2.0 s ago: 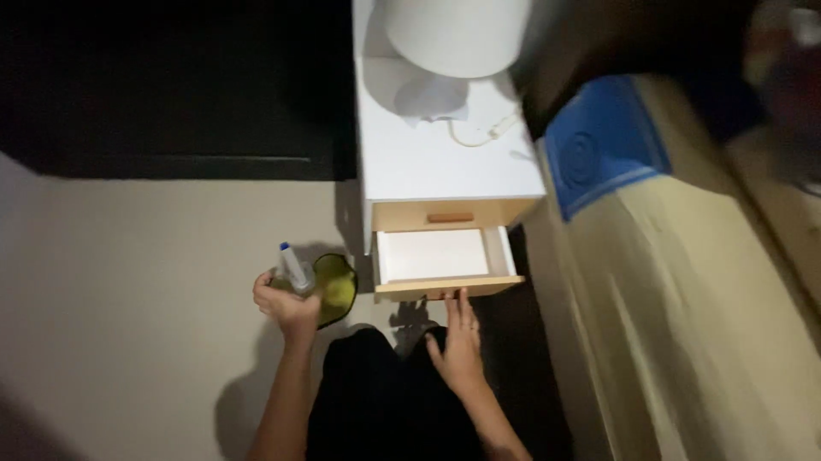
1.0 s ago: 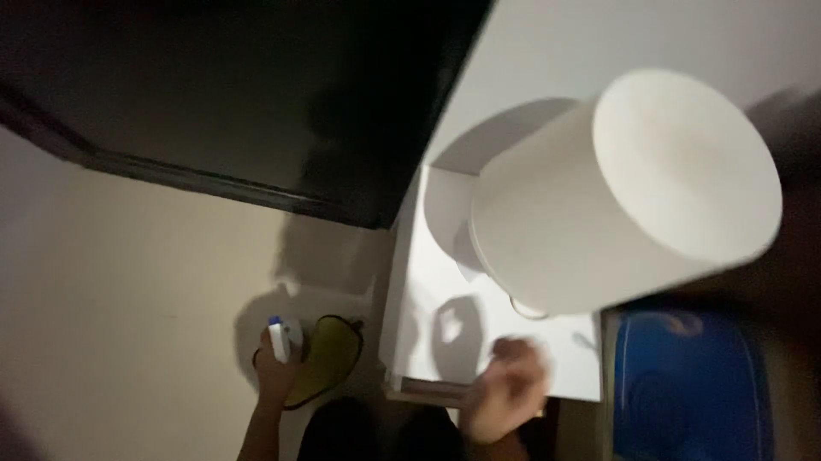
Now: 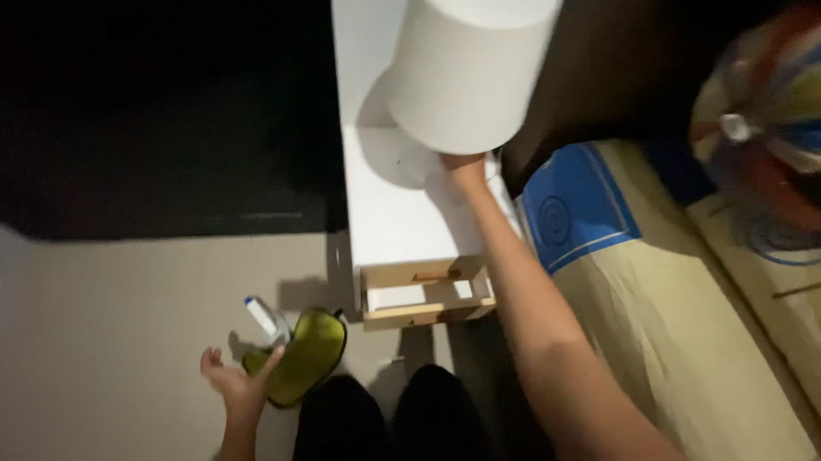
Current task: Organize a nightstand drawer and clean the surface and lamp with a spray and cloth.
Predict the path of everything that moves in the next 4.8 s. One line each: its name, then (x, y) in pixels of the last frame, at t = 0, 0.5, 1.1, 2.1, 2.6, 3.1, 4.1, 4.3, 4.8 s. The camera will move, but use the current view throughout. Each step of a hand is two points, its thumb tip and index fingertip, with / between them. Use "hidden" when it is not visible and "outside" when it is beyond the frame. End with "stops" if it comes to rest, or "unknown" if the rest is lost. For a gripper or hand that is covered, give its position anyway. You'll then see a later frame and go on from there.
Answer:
white spray bottle with blue nozzle: (271, 325) (263, 319) (237, 343) (236, 396) (233, 413) (288, 379) (313, 325) (277, 325) (256, 318)
yellow and grey cleaning cloth: (304, 356) (304, 356) (304, 356) (285, 357) (283, 381) (307, 327) (521, 364) (463, 278) (364, 264)
white table lamp: (464, 83) (450, 61) (414, 83) stops
left hand: (253, 345)/(208, 347) (295, 324)/(258, 306) (239, 335)/(229, 333) (245, 391)/(239, 385) (233, 398)/(223, 391) (311, 359)/(286, 327) (342, 256)/(332, 249) (283, 249)/(280, 252) (256, 264)/(253, 270)
right hand: (430, 145)/(440, 132) (413, 121)/(428, 104) (362, 337)/(362, 322) (281, 341)/(281, 311) (306, 371)/(307, 356) (339, 330)/(323, 287) (553, 311)/(528, 287) (436, 257)/(452, 252) (316, 264)/(324, 238)

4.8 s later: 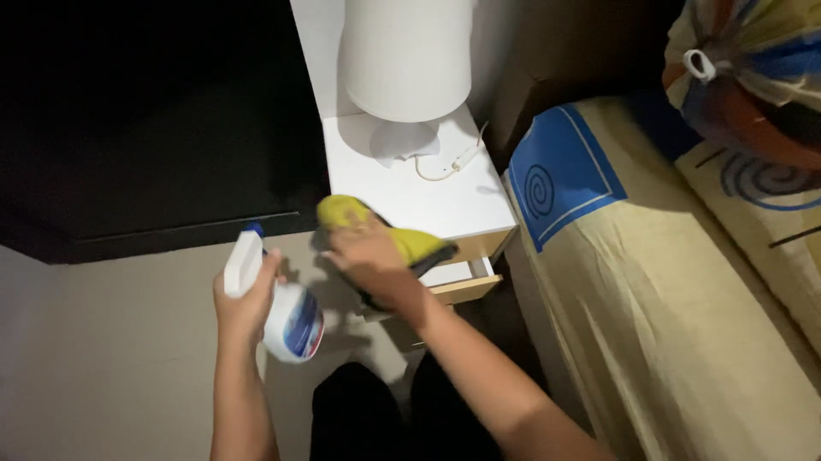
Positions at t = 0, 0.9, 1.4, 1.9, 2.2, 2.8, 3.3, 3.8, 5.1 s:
white spray bottle with blue nozzle: (285, 311) (354, 337) (304, 274) (356, 181) (406, 182) (292, 47) (325, 34) (390, 192) (294, 38)
yellow and grey cleaning cloth: (382, 248) (378, 181) (426, 235) (482, 229) (483, 233) (484, 236) (483, 234) (481, 260) (479, 152)
left hand: (278, 262)/(276, 268) (360, 322)/(354, 317) (315, 233)/(303, 224) (386, 185)/(376, 171) (425, 153)/(414, 148) outside outside (407, 198)/(437, 163) outside
right hand: (335, 255)/(340, 229) (324, 163)/(342, 150) (370, 222)/(384, 193) (453, 212)/(471, 196) (453, 210)/(469, 199) (454, 215)/(467, 201) (452, 215)/(466, 199) (487, 217)/(504, 178) (427, 70)/(455, 26)

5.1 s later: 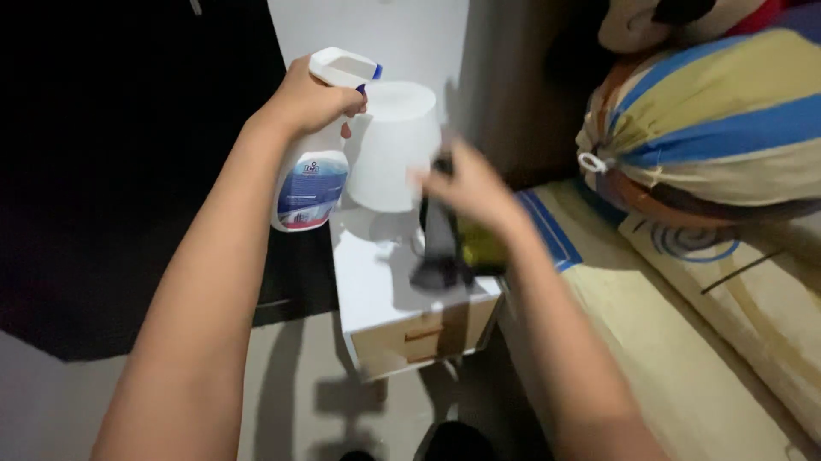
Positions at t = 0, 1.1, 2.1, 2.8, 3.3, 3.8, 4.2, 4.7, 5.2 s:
white spray bottle with blue nozzle: (317, 164) (335, 248) (284, 157) (314, 145) (325, 149) (334, 111) (339, 115) (342, 115) (338, 128)
yellow and grey cleaning cloth: (453, 237) (418, 391) hidden (394, 89) (408, 109) (422, 138) (417, 109) (410, 99) (404, 95)
left hand: (365, 101)/(365, 93) (345, 180)/(347, 190) (306, 115)/(307, 103) (353, 103)/(335, 91) (358, 109)/(340, 103) (355, 98)/(347, 87) (378, 120)/(351, 91) (381, 134)/(353, 90) (378, 129)/(352, 91)
right hand: (410, 180)/(431, 150) (448, 367)/(454, 363) unknown

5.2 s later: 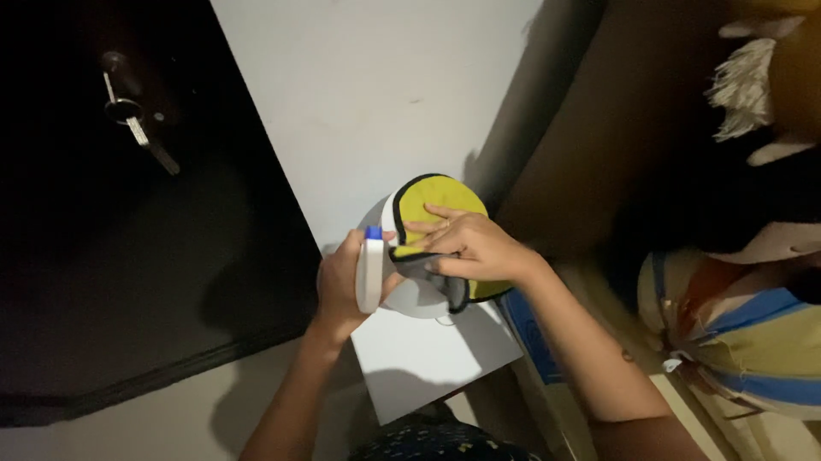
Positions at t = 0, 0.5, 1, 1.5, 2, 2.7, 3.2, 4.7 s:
white spray bottle with blue nozzle: (368, 279) (359, 273) (358, 278) (356, 280) (356, 278) (354, 279) (357, 278) (316, 313)
yellow and grey cleaning cloth: (444, 241) (455, 244) (470, 271) (476, 282) (469, 279) (430, 248) (492, 249) (448, 395)
left hand: (413, 278)/(380, 227) (419, 282)/(385, 250) (427, 283)/(394, 249) (423, 284)/(390, 245) (416, 286)/(388, 245) (394, 270)/(376, 253) (419, 282)/(386, 239) (386, 316)/(374, 282)
right hand: (436, 270)/(424, 267) (426, 253)/(425, 248) (467, 241)/(471, 233) (506, 227)/(502, 219) (499, 296)/(495, 288) (414, 258)/(424, 242) (511, 204)/(519, 193) (412, 400)/(399, 364)

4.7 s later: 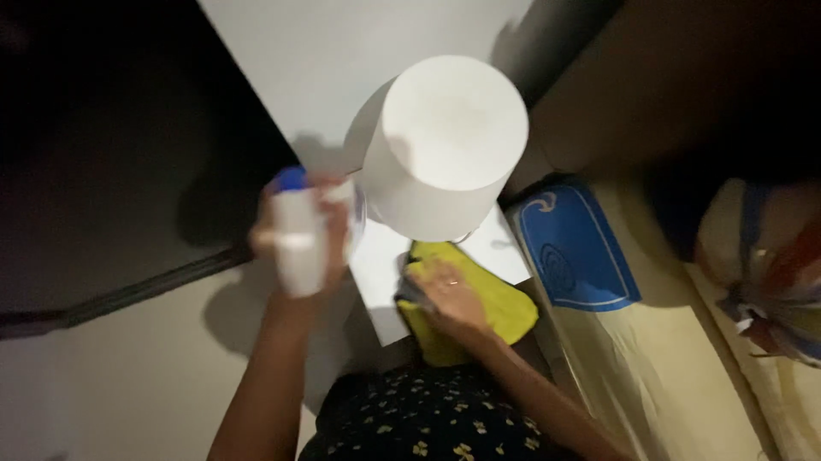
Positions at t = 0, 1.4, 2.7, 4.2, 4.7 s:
white spray bottle with blue nozzle: (318, 228) (351, 260) (285, 211) (335, 207) (353, 258)
yellow and grey cleaning cloth: (462, 301) (464, 288) (427, 223) (461, 252) (417, 236)
white table lamp: (444, 151) (407, 154) (250, 23) (355, 123) (288, 142)
left hand: (402, 229)/(385, 189) (399, 232)/(392, 197) (296, 144)/(287, 119) (394, 160)/(383, 127) (371, 188)/(354, 155)
right hand: (425, 306)/(410, 274) (429, 296)/(410, 272) (385, 211)/(389, 199) (428, 249)/(439, 219) (378, 236)/(379, 207)

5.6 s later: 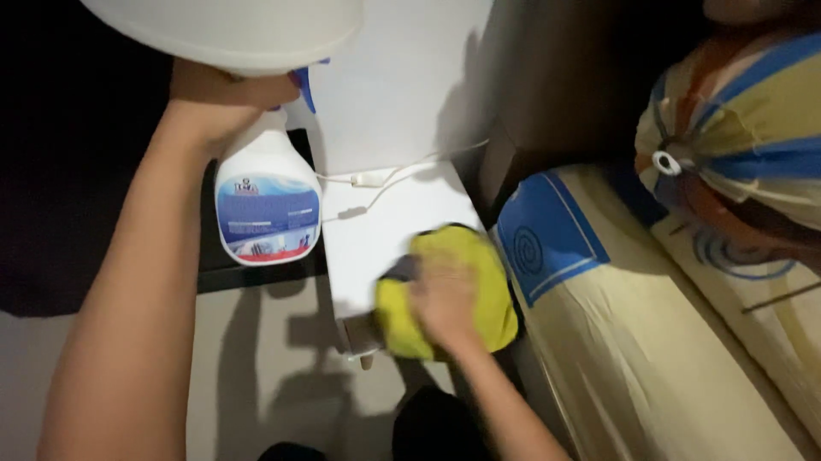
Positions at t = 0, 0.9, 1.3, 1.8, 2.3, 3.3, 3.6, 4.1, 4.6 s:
white spray bottle with blue nozzle: (268, 186) (238, 190) (253, 214) (258, 221) (264, 221) (294, 245) (318, 274) (403, 291) (464, 343)
yellow and grey cleaning cloth: (446, 292) (459, 232) (395, 229) (470, 275) (374, 282) (421, 288) (398, 409) (374, 443) (374, 443)
white table lamp: (231, 32) (199, 31) (218, 42) (226, 73) (228, 86) (243, 73) (271, 110) (300, 128) (265, 156)
left hand: (297, 94)/(278, 56) (264, 97)/(245, 53) (287, 128)/(273, 99) (287, 130)/(276, 95) (287, 133)/(276, 106) (310, 172)/(298, 149) (329, 200)/(310, 180) (380, 246)/(355, 205) (266, 105)/(279, 100)
right hand: (413, 291)/(423, 258) (417, 194)/(431, 179) (333, 223)/(341, 207) (436, 269)/(449, 245) (313, 264)/(314, 234) (375, 276)/(368, 249) (401, 385)/(394, 352) (381, 274)/(408, 222) (461, 266)/(451, 272)

